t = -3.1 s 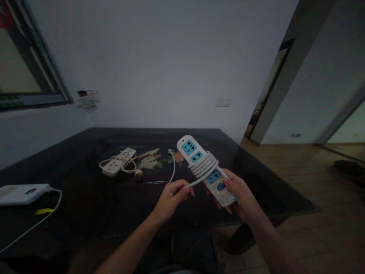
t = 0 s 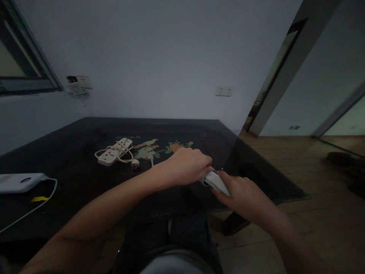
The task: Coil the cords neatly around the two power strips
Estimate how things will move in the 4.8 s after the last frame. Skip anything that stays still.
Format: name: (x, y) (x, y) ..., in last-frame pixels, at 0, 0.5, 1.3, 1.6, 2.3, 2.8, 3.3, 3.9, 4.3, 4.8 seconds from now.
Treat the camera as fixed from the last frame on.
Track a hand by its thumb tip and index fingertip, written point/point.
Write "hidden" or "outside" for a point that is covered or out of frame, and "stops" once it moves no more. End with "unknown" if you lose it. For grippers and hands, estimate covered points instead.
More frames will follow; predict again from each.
white power strip with blue sockets: (209, 178) (208, 157) (206, 165) (206, 166) (182, 231) (196, 176) (205, 156) (205, 161) (194, 178) (191, 192)
left hand: (210, 167)/(203, 168) (203, 164)/(201, 167) (196, 178)/(195, 187) (192, 182)/(192, 190) (186, 186)/(186, 186) (195, 170)/(192, 172) (193, 170)/(196, 172) (190, 184)/(192, 193) unknown
right hand: (215, 188)/(218, 182) (214, 175)/(217, 163) (224, 173)/(208, 179) (226, 174)/(210, 182) (213, 250)/(198, 226) (200, 187)/(204, 182) (211, 172)/(215, 169) (230, 168)/(210, 173) (226, 182)/(198, 187) (202, 203)/(204, 195)

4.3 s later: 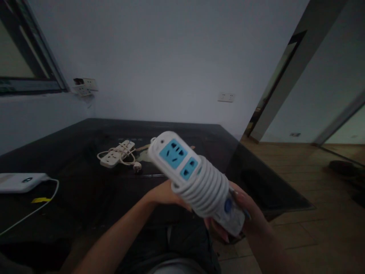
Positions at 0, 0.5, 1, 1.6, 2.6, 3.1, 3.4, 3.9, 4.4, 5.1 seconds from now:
white power strip with blue sockets: (201, 184) (194, 198) (198, 165) (190, 165) (190, 182) (181, 182) (178, 185) (177, 190) (177, 196) (177, 197)
right hand: (234, 189)/(205, 193) (206, 210)/(208, 201) (202, 179)/(208, 175) (194, 177)/(196, 163) (187, 172)/(189, 164) (172, 184)/(169, 168) (174, 179)/(170, 173) (179, 174)/(178, 173) (182, 171)/(181, 171) (185, 178)/(183, 176)

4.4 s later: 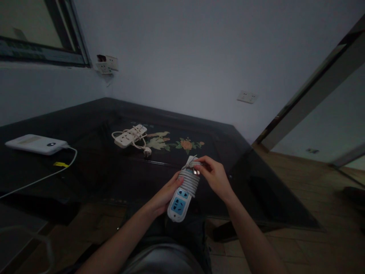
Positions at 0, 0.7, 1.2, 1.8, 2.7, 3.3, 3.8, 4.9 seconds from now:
white power strip with blue sockets: (185, 188) (185, 189) (186, 190) (185, 190) (182, 188) (185, 192) (185, 193) (216, 170)
left hand: (184, 177)/(188, 172) (184, 177)/(188, 175) (185, 178)/(185, 167) (187, 184)/(179, 168) (183, 185)/(176, 169) (188, 192)/(181, 173) (189, 195)/(178, 169) (180, 181)/(185, 175)
right hand: (195, 165)/(193, 164) (196, 172)/(195, 170) (199, 179)/(197, 172) (196, 172)/(193, 167) (193, 172)/(188, 166) (198, 180)/(193, 174) (214, 192)/(210, 180) (214, 181)/(225, 167)

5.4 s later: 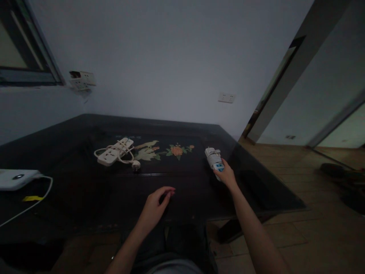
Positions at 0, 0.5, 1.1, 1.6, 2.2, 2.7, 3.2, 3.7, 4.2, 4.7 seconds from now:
white power strip with cream cord: (116, 151) (116, 151) (116, 151) (116, 151) (119, 149) (119, 149) (127, 151) (167, 170) (169, 184) (168, 184)
left hand: (171, 192)/(175, 190) (171, 192)/(175, 191) (171, 191)/(175, 191) (148, 161)/(150, 155) (116, 150)/(112, 145) (114, 150)/(112, 145) (123, 152)/(122, 147) (166, 176)/(165, 163) (167, 191)/(166, 176) (154, 192)/(156, 185)
right hand: (215, 169)/(221, 158) (214, 168)/(222, 158) (218, 164)/(223, 159) (219, 164)/(218, 159) (161, 166)/(158, 158) (125, 152)/(128, 148) (133, 163)/(133, 152) (185, 183)/(177, 169) (204, 198)/(203, 187) (199, 194)/(198, 184)

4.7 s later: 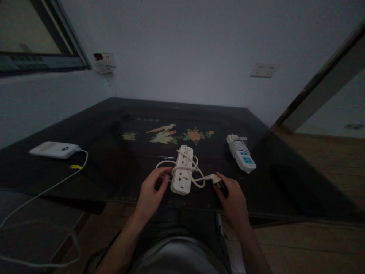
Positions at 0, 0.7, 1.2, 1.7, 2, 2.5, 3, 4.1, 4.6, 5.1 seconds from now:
left hand: (167, 177)/(170, 170) (170, 181)/(172, 170) (177, 190)/(177, 168) (178, 186)/(180, 164) (178, 183)/(179, 161) (179, 185)/(181, 163) (179, 189)/(181, 162) (179, 194)/(188, 192) (182, 205)/(189, 206) (140, 166)/(144, 179)
right hand: (216, 185)/(216, 174) (215, 181)/(215, 172) (211, 179)/(216, 168) (206, 170)/(206, 161) (203, 173)/(203, 164) (195, 186)/(193, 176) (193, 191)/(195, 182) (195, 186)/(196, 179) (201, 177)/(202, 183) (200, 178)/(200, 183)

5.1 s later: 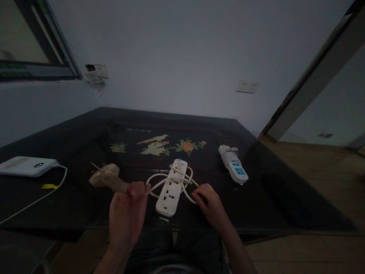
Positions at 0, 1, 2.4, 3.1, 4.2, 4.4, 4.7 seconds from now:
white power strip with cream cord: (172, 187) (172, 191) (176, 188) (180, 186) (176, 185) (168, 184) (166, 185)
left hand: (126, 187)/(131, 200) (248, 179)/(243, 180) (176, 190)/(174, 188) (177, 194)/(174, 183) (170, 188)/(171, 181) (162, 184)/(165, 179) (159, 184)/(162, 179)
right hand: (194, 194)/(193, 199) (234, 212)/(216, 201) (207, 198)/(203, 196) (207, 196)/(205, 194) (196, 187)/(201, 186) (207, 189)/(210, 183) (217, 193)/(216, 184)

